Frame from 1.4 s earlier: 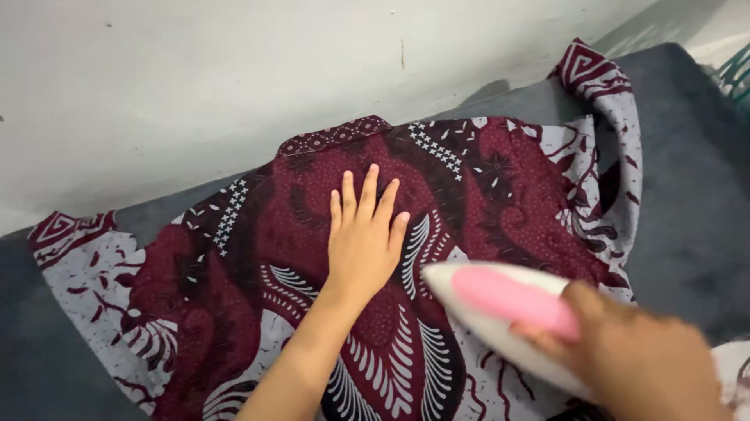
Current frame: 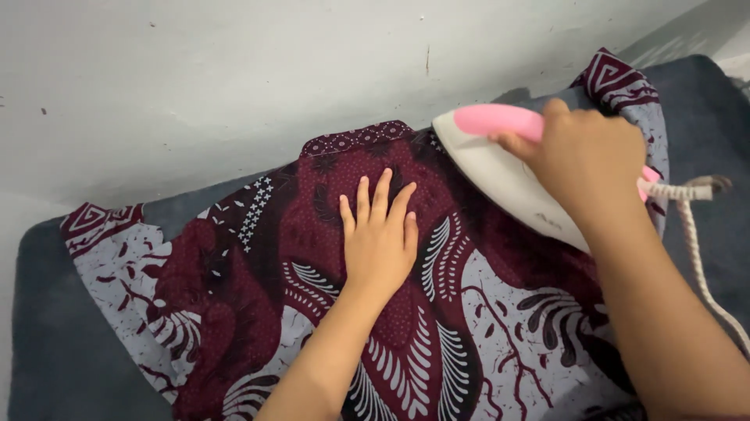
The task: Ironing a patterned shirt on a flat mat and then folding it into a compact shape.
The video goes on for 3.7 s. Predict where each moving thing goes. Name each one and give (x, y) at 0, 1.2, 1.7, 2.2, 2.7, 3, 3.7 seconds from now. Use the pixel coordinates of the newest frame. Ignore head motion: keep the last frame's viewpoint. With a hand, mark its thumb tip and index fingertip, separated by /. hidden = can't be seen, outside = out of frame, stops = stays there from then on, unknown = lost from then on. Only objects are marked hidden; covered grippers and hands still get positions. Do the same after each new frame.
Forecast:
white and pink iron: (533, 178) outside outside outside stops
maroon and grey patterned shirt: (393, 287) (393, 287) (393, 287) (393, 287) (387, 283) (384, 282) (401, 273)
left hand: (412, 216)/(412, 185) (421, 216)/(419, 182) (511, 225)/(514, 187) (524, 227)/(525, 191) (525, 222)/(523, 188) (528, 223)/(527, 189) (489, 176)/(479, 147)
right hand: (497, 137)/(562, 136) outside unknown

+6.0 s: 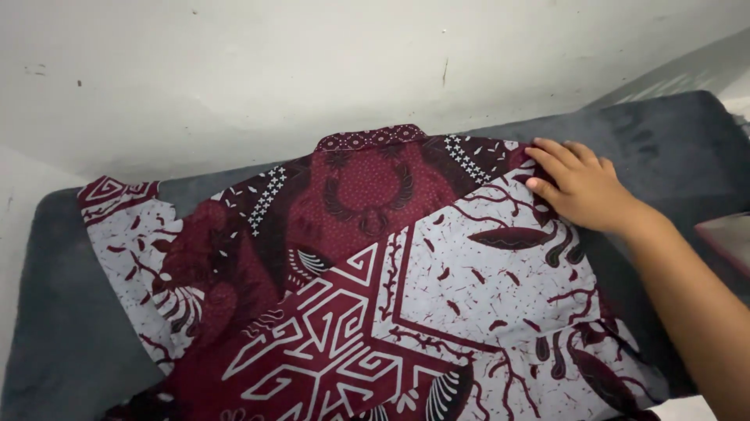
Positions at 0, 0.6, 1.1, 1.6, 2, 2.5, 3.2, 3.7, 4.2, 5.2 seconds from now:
white and pink iron: (729, 240) (729, 240) (732, 212) (734, 197) (583, 317) (579, 218) (583, 200) (579, 208) (567, 181) (498, 232)
maroon and grey patterned shirt: (375, 287) (393, 292) stops

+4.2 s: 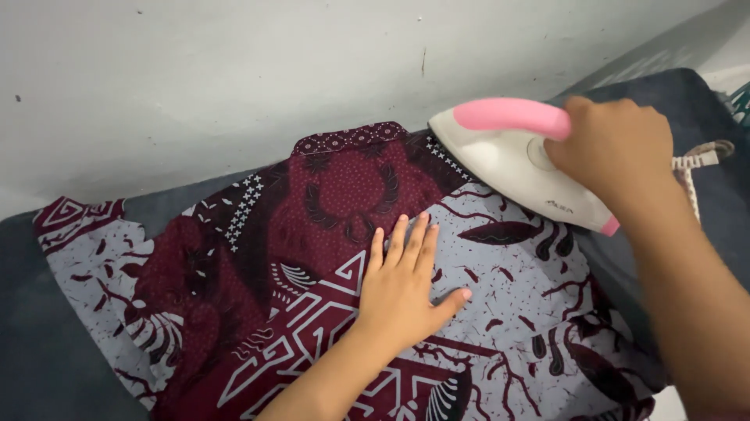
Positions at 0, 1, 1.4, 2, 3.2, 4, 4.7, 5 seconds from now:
white and pink iron: (527, 161) (463, 216) (381, 255) (510, 170) (525, 296) (416, 233) (314, 289) (253, 331)
left hand: (468, 291)/(433, 225) (323, 371)/(272, 325) (302, 375)/(244, 339) (296, 375)/(240, 342) (291, 372)/(233, 340) (263, 392)/(206, 368) outside/(183, 397) outside/(141, 417)
right hand: (572, 142)/(580, 139) (472, 195)/(494, 195) (410, 228)/(416, 223) (525, 150)/(539, 136) (559, 278)/(576, 283) (444, 201)/(463, 202) (321, 271)/(343, 253) (278, 298)/(275, 292)

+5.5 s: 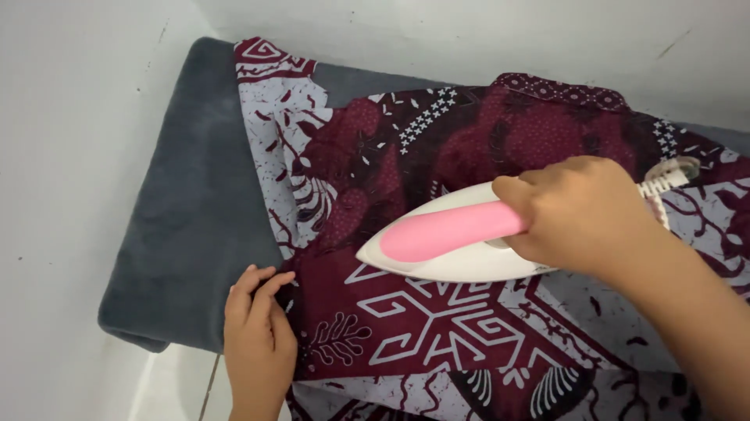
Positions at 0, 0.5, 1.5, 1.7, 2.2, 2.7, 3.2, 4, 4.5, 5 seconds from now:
white and pink iron: (469, 234) (431, 267) (450, 244) (452, 246) (494, 335) (595, 288) (692, 291) outside outside outside
left hand: (267, 302)/(289, 274) (267, 310)/(298, 271) (261, 304)/(290, 267) (263, 304)/(291, 266) (332, 251)/(323, 211) (371, 259)/(368, 221) (374, 249)/(367, 217) (368, 247)/(359, 218) stops
right hand: (507, 219)/(528, 214) (479, 265)/(483, 255) (506, 227)/(508, 238) (493, 236)/(504, 240) (550, 358)/(537, 346) (659, 304)/(679, 303) outside outside outside outside

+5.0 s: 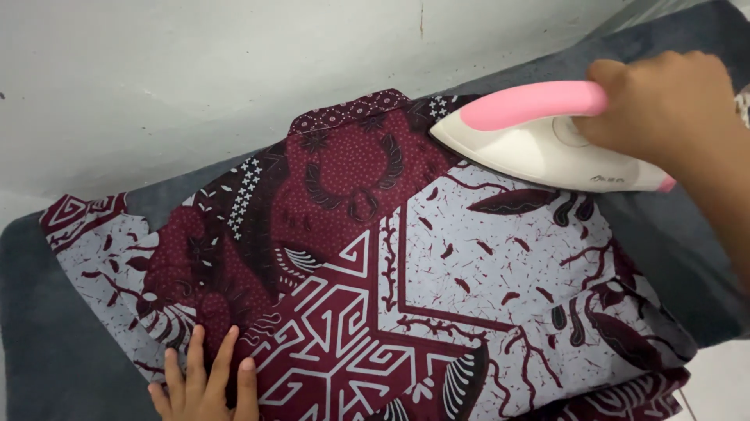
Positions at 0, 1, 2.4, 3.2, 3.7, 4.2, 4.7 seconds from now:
white and pink iron: (551, 137) (536, 172) (435, 183) (419, 182) (342, 245) (262, 310) (303, 377)
left hand: (249, 353)/(232, 325) (247, 353)/(233, 328) (232, 372)/(215, 340) outside/(151, 411) outside outside/(144, 420) outside/(143, 418)
right hand: (601, 104)/(618, 96) (582, 151)/(604, 144) (458, 151)/(472, 144) (439, 142)/(460, 140) (352, 229)/(372, 206) (284, 277)/(292, 265) (344, 359)/(332, 367)

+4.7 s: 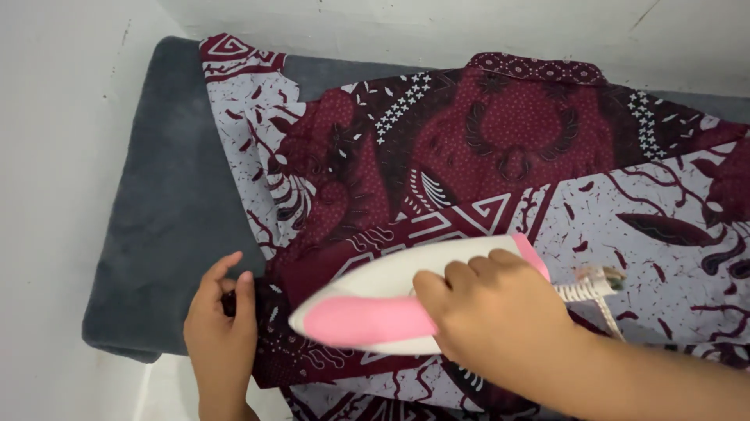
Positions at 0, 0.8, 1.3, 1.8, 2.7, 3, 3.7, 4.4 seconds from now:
white and pink iron: (416, 301) (440, 260) (484, 339) (576, 313) (652, 271) (673, 234) outside (748, 140)
left hand: (244, 278)/(238, 256) (240, 274)/(239, 254) (319, 291)/(314, 249) (365, 289)/(352, 251) (460, 298)/(436, 240) (459, 295)/(434, 237) (461, 295)/(436, 236) (453, 299)/(429, 239)
right hand: (460, 306)/(453, 308) (486, 255)/(493, 256) (528, 350)/(522, 360) (636, 332)/(671, 333) (718, 277)/outside (748, 233)/outside outside outside

